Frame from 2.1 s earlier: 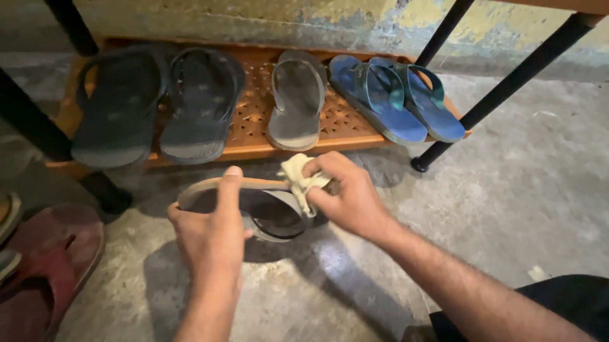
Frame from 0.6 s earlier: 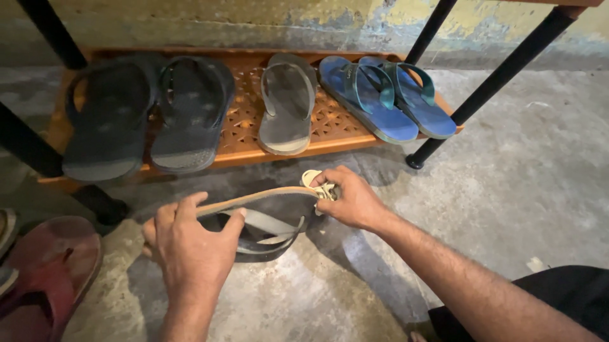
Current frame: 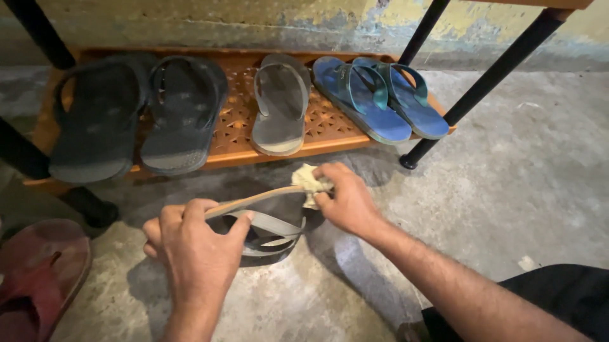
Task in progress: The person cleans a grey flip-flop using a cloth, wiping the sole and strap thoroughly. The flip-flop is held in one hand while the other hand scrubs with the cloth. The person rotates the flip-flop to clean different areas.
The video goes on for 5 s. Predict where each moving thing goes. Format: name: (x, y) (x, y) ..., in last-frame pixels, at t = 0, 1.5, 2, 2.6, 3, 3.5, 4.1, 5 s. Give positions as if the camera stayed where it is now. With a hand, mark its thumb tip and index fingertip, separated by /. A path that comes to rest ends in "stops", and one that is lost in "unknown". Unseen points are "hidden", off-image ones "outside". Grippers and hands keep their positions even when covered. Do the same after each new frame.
grey flip-flop with orange sole: (249, 220) (277, 189) (266, 193) (255, 207) (266, 187) (265, 189) (252, 199) (249, 207)
pale yellow cloth: (309, 182) (314, 163) (298, 164) (280, 169) (306, 174) (311, 177) (300, 183) (306, 186)
left hand: (248, 220)/(218, 211) (259, 207)/(259, 178) (261, 209)/(237, 182) (253, 212)/(252, 189) (261, 202)/(249, 187) (248, 205)/(234, 196) (260, 219)/(261, 208) (251, 209)/(257, 223)
right hand: (318, 192)/(315, 174) (313, 169)/(302, 159) (299, 174)/(294, 153) (301, 193)/(280, 163) (314, 170)/(302, 154) (315, 182)/(307, 168) (306, 189)/(297, 175) (320, 194)/(315, 184)

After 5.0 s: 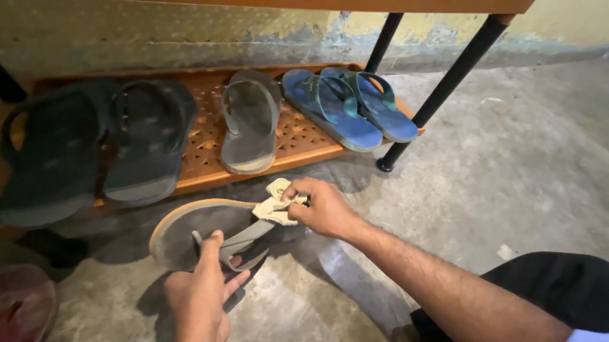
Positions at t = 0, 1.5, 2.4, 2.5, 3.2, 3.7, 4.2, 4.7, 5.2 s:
grey flip-flop with orange sole: (221, 231) (217, 221) (228, 243) (231, 244) (247, 255) (236, 267) (236, 264) (216, 243) (222, 277)
pale yellow cloth: (278, 202) (291, 199) (281, 216) (284, 213) (287, 217) (268, 242) (257, 247) (265, 219) (247, 272)
left hand: (221, 233)/(230, 246) (210, 223)/(214, 233) (217, 271)/(196, 285) (213, 268)/(187, 263) (230, 259)/(226, 253) (237, 265)/(239, 262) (225, 261)/(224, 260) (201, 245)/(206, 229) (215, 246)/(188, 235)
right hand: (293, 210)/(288, 200) (295, 204)/(296, 196) (292, 233)/(283, 224) (295, 232)/(284, 219) (293, 237)/(289, 222) (282, 245)/(269, 239) (277, 259)/(266, 253) (276, 218)/(269, 199) (253, 263)/(250, 252)

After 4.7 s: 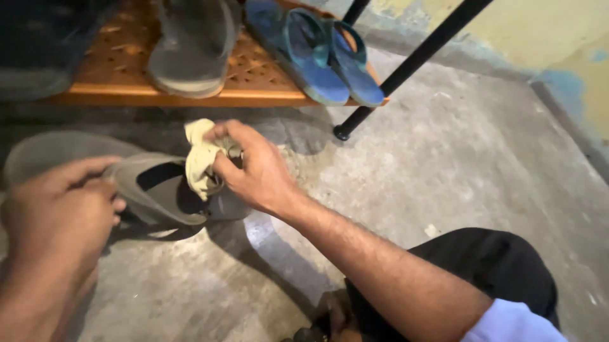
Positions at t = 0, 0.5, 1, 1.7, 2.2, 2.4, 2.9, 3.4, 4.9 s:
grey flip-flop with orange sole: (133, 181) (136, 223) (153, 217) (162, 216) (158, 226) (159, 228) (154, 240) (167, 212) (95, 231)
pale yellow cloth: (203, 160) (171, 220) (178, 229) (210, 199) (198, 216) (201, 212) (197, 179) (215, 180) (214, 234)
left hand: (110, 180)/(120, 161) (130, 183)/(92, 164) (154, 223)/(119, 181) (180, 237)/(117, 188) (191, 237)/(121, 188) (171, 232)/(120, 189) (168, 211)/(120, 203) (159, 212)/(132, 194) (176, 218)/(163, 185)
right hand: (217, 160)/(211, 137) (179, 209)/(178, 198) (182, 222)/(182, 224) (221, 186)/(216, 172) (203, 217)/(182, 206) (214, 200)/(200, 189) (208, 197)/(203, 169) (229, 171)/(227, 158) (208, 217)/(207, 198)

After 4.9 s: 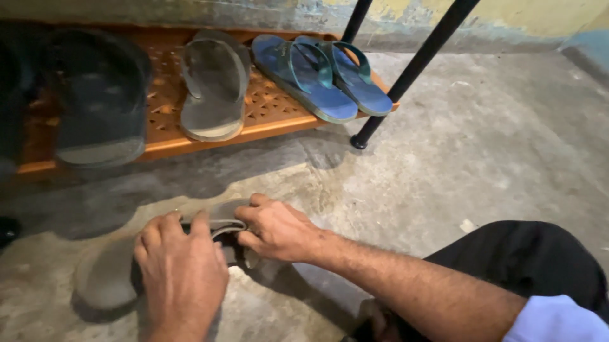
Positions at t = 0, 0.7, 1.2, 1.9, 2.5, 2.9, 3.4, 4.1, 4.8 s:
grey flip-flop with orange sole: (152, 261) (160, 233) (142, 228) (160, 211) (134, 210) (138, 209) (154, 211) (147, 205) (184, 204)
pale yellow cloth: (249, 252) (237, 227) (240, 209) (225, 198) (254, 186) (243, 210) (220, 194) (243, 178) (220, 193)
left hand: (215, 242)/(201, 215) (192, 216)/(193, 222) (183, 230)/(170, 232) (209, 226)/(193, 242) (178, 215)/(148, 216) (182, 215)/(154, 217) (209, 223)/(187, 228) (174, 212)/(186, 223) (221, 231)/(178, 166)
right hand: (243, 237)/(239, 221) (242, 256)/(223, 234) (245, 209)/(230, 187) (233, 216)/(220, 191) (260, 202)/(253, 185) (247, 218)/(243, 202) (232, 220)/(219, 200) (251, 196)/(245, 180) (239, 208)/(221, 186)

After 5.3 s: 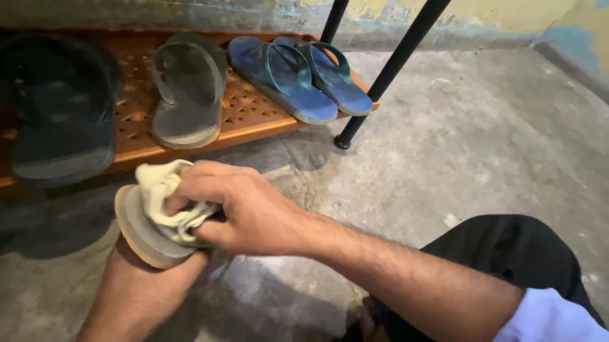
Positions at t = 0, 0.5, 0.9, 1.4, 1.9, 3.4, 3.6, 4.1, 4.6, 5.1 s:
grey flip-flop with orange sole: (160, 233) (147, 221) (139, 223) (136, 252) (144, 243) (182, 220) (181, 219) (189, 215) (195, 219) (194, 217)
pale yellow cloth: (171, 199) (190, 195) (175, 199) (162, 218) (183, 209) (190, 205) (203, 196) (215, 195) (221, 200) (220, 193)
left hand: (211, 245)/(189, 193) (148, 212)/(115, 185) (124, 210)/(111, 184) (114, 245)/(88, 221) (124, 233)/(99, 216) (121, 214)/(152, 189) (121, 217)/(151, 195) (129, 213)/(159, 192) (136, 216)/(165, 195) (138, 216)/(166, 193)
right hand: (204, 225)/(177, 205) (214, 213)/(197, 194) (213, 220)/(172, 194) (211, 220)/(159, 188) (202, 235)/(188, 189) (200, 229)/(181, 209) (211, 221)/(193, 202) (219, 211)/(205, 193) (228, 215)/(215, 196) (225, 217)/(210, 196)

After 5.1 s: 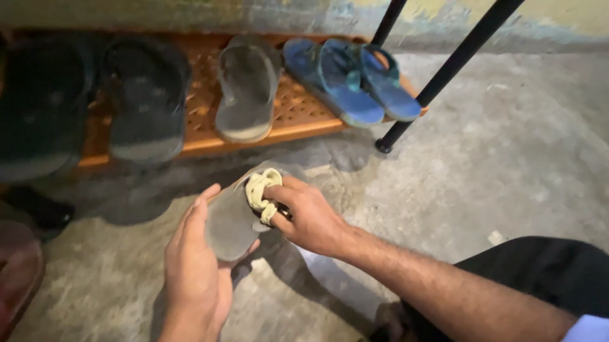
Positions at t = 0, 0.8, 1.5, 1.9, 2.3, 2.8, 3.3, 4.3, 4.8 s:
grey flip-flop with orange sole: (240, 211) (238, 212) (229, 226) (232, 227) (235, 223) (229, 225) (220, 227) (219, 264) (205, 260)
pale yellow cloth: (264, 193) (250, 201) (296, 181) (273, 185) (277, 182) (286, 189) (271, 193) (280, 210) (272, 201)
left hand: (196, 205)/(219, 187) (195, 202)/(210, 186) (169, 210)/(186, 214) (182, 209)/(197, 212) (180, 206)/(200, 207) (172, 206)/(196, 211) (188, 231)/(160, 228) (273, 270)/(251, 213) (246, 238)/(226, 242)
right hand: (265, 214)/(254, 194) (261, 223)/(255, 209) (301, 185)/(294, 173) (295, 200)/(271, 193) (304, 194)/(282, 182) (311, 192)/(302, 186) (297, 219)/(277, 188) (285, 198)/(286, 190) (287, 214)/(277, 192)

